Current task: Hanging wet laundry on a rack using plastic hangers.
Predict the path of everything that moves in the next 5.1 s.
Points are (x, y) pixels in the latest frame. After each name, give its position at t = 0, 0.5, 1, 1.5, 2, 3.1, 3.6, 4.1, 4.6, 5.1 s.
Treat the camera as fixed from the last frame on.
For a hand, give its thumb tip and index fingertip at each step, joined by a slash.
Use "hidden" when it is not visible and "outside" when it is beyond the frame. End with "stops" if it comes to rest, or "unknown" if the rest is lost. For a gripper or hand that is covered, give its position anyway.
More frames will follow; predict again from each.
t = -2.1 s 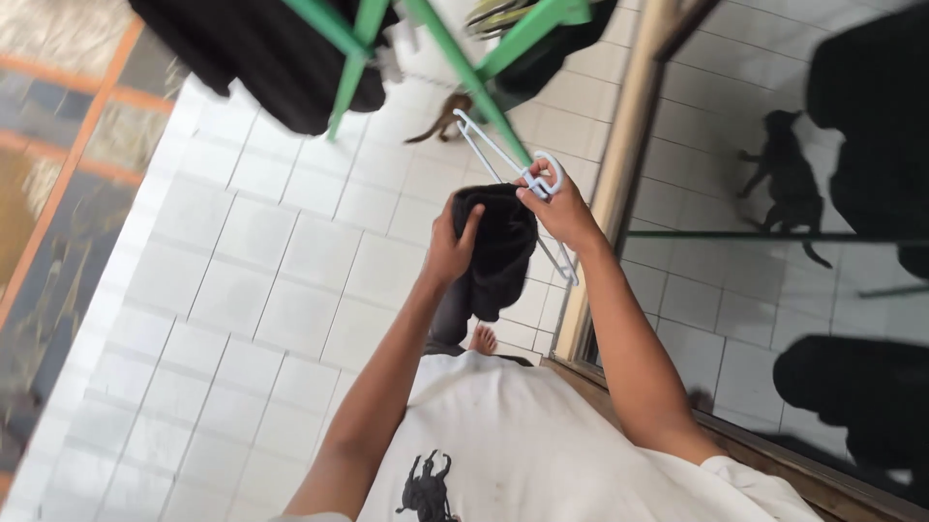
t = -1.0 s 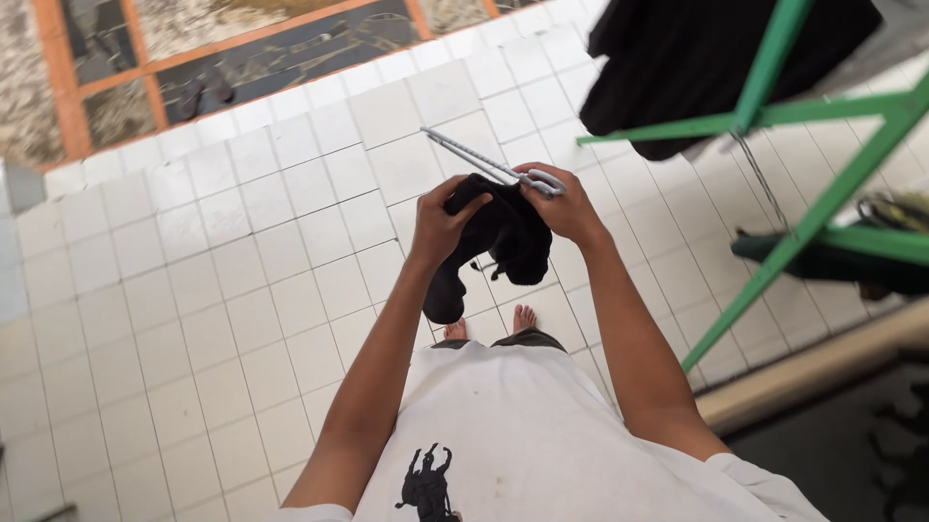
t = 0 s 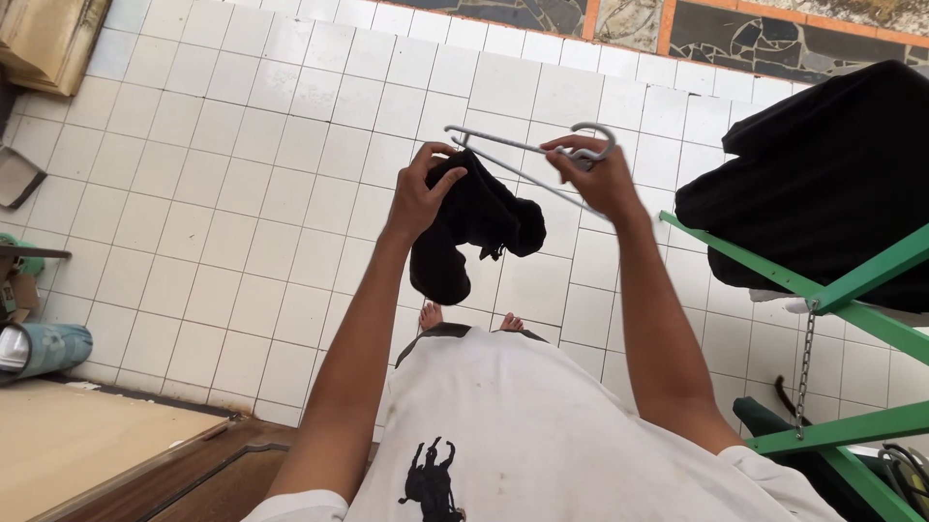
pale blue plastic hanger: (563, 162) (602, 157) (588, 145) (587, 139) (548, 130) (505, 93) (524, 101) (481, 111) (489, 106) (482, 113)
black shorts: (472, 218) (450, 208) (453, 195) (460, 188) (481, 180) (447, 177) (452, 177) (464, 191) (511, 183) (509, 190)
left hand: (462, 166)/(458, 151) (459, 158)/(457, 152) (458, 148)/(459, 141) (470, 142)/(468, 130) (532, 148)/(524, 126) (482, 94)/(462, 101) (496, 103)/(480, 110) (457, 109)/(437, 127) (464, 103)/(440, 128) (456, 111)/(433, 134)
right hand: (547, 158)/(543, 150) (585, 144)/(585, 145) (569, 136)/(568, 136) (573, 128)/(568, 127) (538, 121)/(537, 117) (497, 224)/(488, 197) (479, 242)/(474, 207) (530, 199)/(533, 184) (592, 180)/(603, 154) (608, 173)/(614, 150)

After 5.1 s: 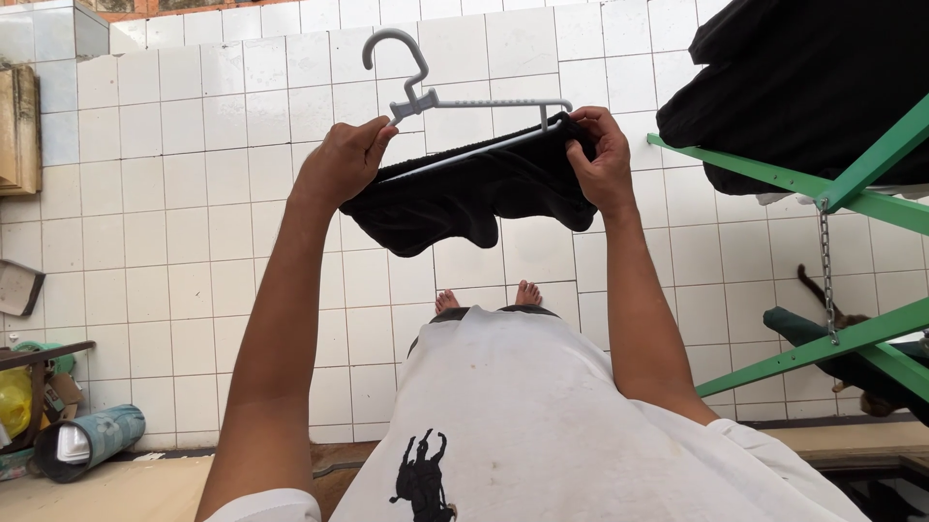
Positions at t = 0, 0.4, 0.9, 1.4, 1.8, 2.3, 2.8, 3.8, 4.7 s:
pale blue plastic hanger: (420, 120) (437, 125) (454, 124) (463, 133) (461, 121) (523, 125) (567, 102) (635, 161) (767, 468)
black shorts: (472, 190) (480, 185) (491, 180) (485, 186) (473, 166) (490, 166) (525, 156) (581, 181) (688, 436)
left hand: (391, 127)/(376, 156) (411, 130)/(394, 158) (428, 129)/(414, 148) (428, 132)/(417, 143) (427, 122)/(412, 133) (482, 118)/(469, 129) (443, 124)/(434, 108) (434, 270)/(429, 276) (466, 306)/(461, 298)
right hand: (570, 140)/(570, 116) (574, 143)/(571, 118) (581, 135)/(569, 125) (573, 156)/(569, 143) (589, 146)/(588, 128) (532, 132)/(533, 131) (583, 101)/(579, 115) (646, 168)/(638, 162) (776, 495)/(793, 479)

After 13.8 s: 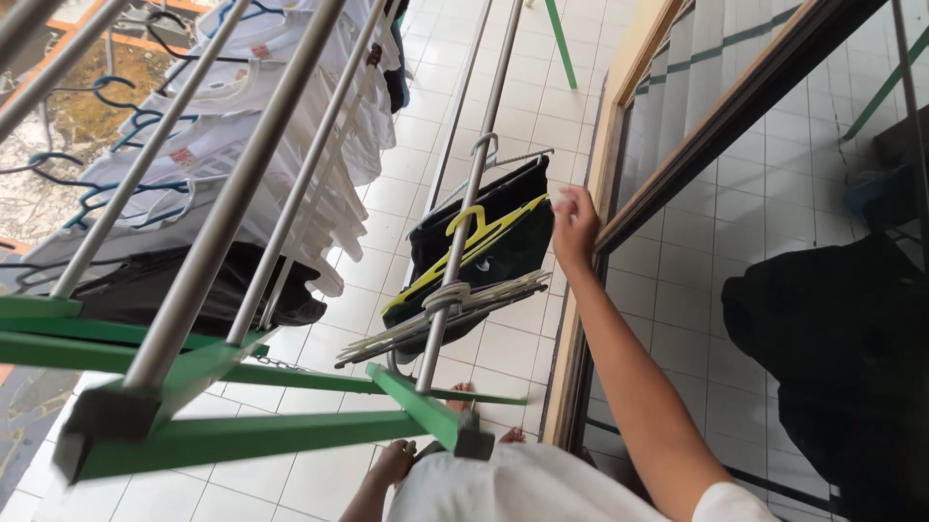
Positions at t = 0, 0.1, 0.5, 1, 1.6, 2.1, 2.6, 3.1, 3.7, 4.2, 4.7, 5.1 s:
right hand: (567, 200)/(557, 198) (575, 232)/(566, 239) (521, 453)/(526, 468) outside outside outside outside (118, 519)/outside (102, 402)/(110, 408) (148, 338)/(157, 347) (166, 164)/(171, 171) (214, 175)/(218, 184)

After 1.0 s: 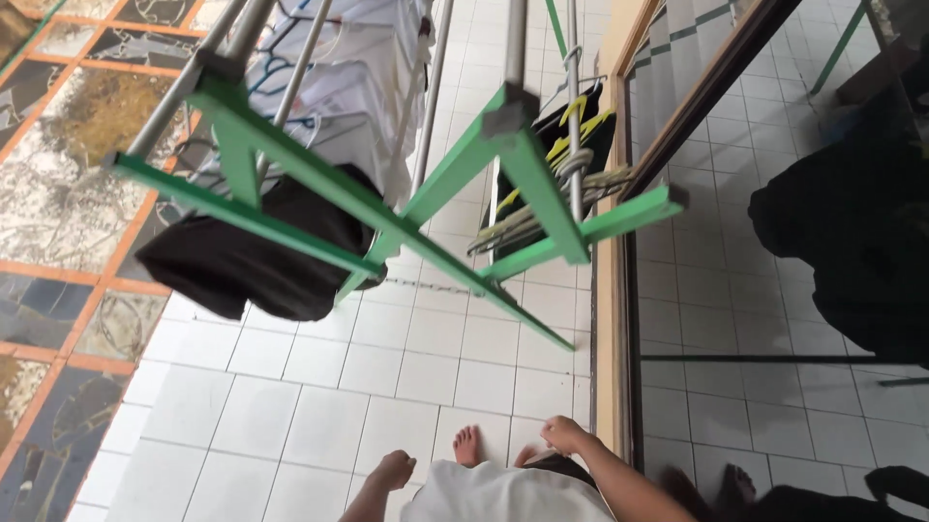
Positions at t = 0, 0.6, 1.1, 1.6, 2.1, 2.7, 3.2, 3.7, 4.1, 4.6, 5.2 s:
left hand: (417, 456)/(410, 469) outside outside outside outside (23, 441)/(35, 448) (61, 276)/(70, 286) (129, 172)/(138, 186) (143, 141)/(148, 154) (193, 65)/(195, 78) (232, 69)/(222, 74)
right hand: (545, 430)/(539, 440) outside outside outside (242, 446)/(252, 455) (202, 351)/(209, 358) (229, 297)/(237, 307) (230, 136)/(234, 144) (269, 148)/(272, 157) (276, 74)/(280, 84) (317, 69)/(321, 70)

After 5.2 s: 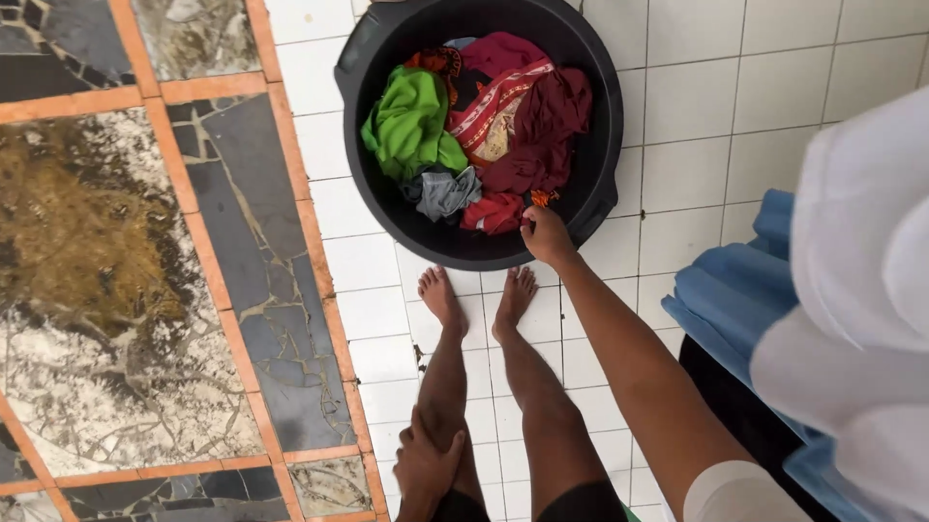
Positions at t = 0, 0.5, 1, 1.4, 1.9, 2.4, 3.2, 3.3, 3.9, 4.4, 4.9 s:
maroon shorts: (543, 133) (543, 139) (520, 155) (555, 263) (627, 324) (627, 458) (730, 496) (721, 488) (662, 511) outside outside
left hand: (461, 435)/(415, 408) (441, 278)/(439, 264) (470, 418)/(432, 394) (556, 418)/(460, 336) (647, 462)/(535, 339) outside (619, 501)/(650, 517) (639, 512)/(721, 516) (580, 490)/(581, 415) outside outside
right hand: (523, 224)/(524, 215) (516, 181)/(519, 167) (570, 167)/(573, 149) (628, 250)/(624, 229) (705, 428)/(763, 308) (652, 419)/(637, 374) outside outside outside outside outside

